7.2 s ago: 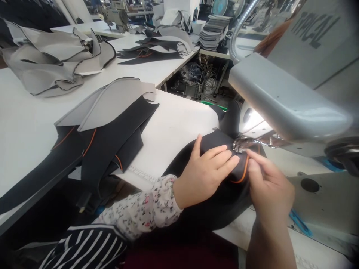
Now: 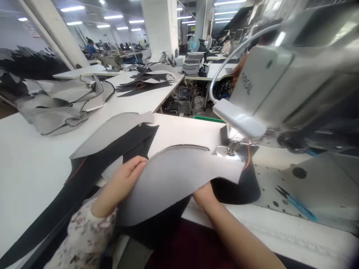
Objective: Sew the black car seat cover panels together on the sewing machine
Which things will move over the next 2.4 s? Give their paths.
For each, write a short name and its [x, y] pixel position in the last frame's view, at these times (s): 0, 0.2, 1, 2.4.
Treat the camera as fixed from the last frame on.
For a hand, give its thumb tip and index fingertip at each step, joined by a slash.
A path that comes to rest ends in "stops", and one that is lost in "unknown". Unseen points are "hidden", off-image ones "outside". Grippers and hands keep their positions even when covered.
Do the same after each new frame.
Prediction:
black and grey panel with orange piping: [171, 183] [199, 194] [220, 200] [224, 194]
left hand: [144, 163]/[147, 164] [187, 200]/[185, 173] [226, 186]/[218, 151] [234, 172]/[239, 164]

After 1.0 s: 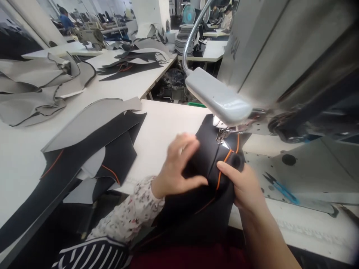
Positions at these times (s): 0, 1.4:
black and grey panel with orange piping: [202, 191] [207, 184]
left hand: [209, 177]/[200, 138] [219, 161]/[225, 152]
right hand: [215, 160]/[212, 158] [233, 150]/[234, 140]

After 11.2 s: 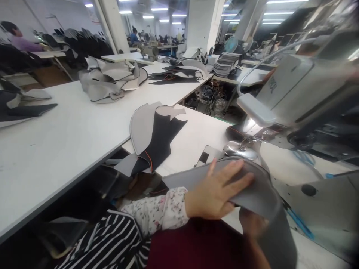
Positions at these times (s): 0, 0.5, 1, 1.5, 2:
black and grey panel with orange piping: [252, 194] [213, 175] [225, 178] [231, 176] [230, 179]
left hand: [239, 204]/[248, 176] [214, 152]/[215, 142] [239, 179]/[244, 160] [242, 174]/[245, 158] [242, 171]/[245, 159]

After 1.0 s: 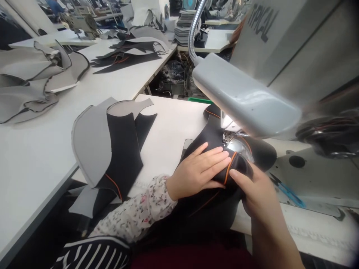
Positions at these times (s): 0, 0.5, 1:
left hand: [228, 187]/[230, 160] [230, 181]/[231, 159] [230, 177]/[230, 160]
right hand: [229, 166]/[225, 159] [237, 163]/[232, 153] [236, 164]/[230, 159]

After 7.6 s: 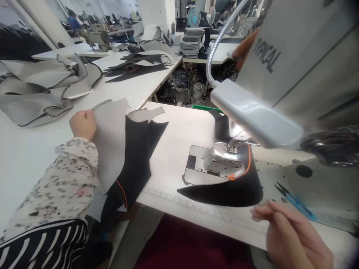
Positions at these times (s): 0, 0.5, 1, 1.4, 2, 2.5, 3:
black and grey panel with orange piping: [125, 153] [182, 248] outside [214, 235] [212, 201] [223, 199] [222, 197]
left hand: [100, 109]/[98, 117] [166, 178]/[167, 178] [208, 216]/[228, 191] [188, 164]/[194, 171] [222, 177]/[234, 163] [228, 175]/[237, 163] [228, 170]/[238, 162]
right hand: [270, 211]/[266, 201] [205, 186]/[210, 158] [223, 200]/[220, 177] [231, 205]/[221, 195] [233, 169]/[234, 167] [245, 164]/[248, 155] [246, 160]/[247, 153]

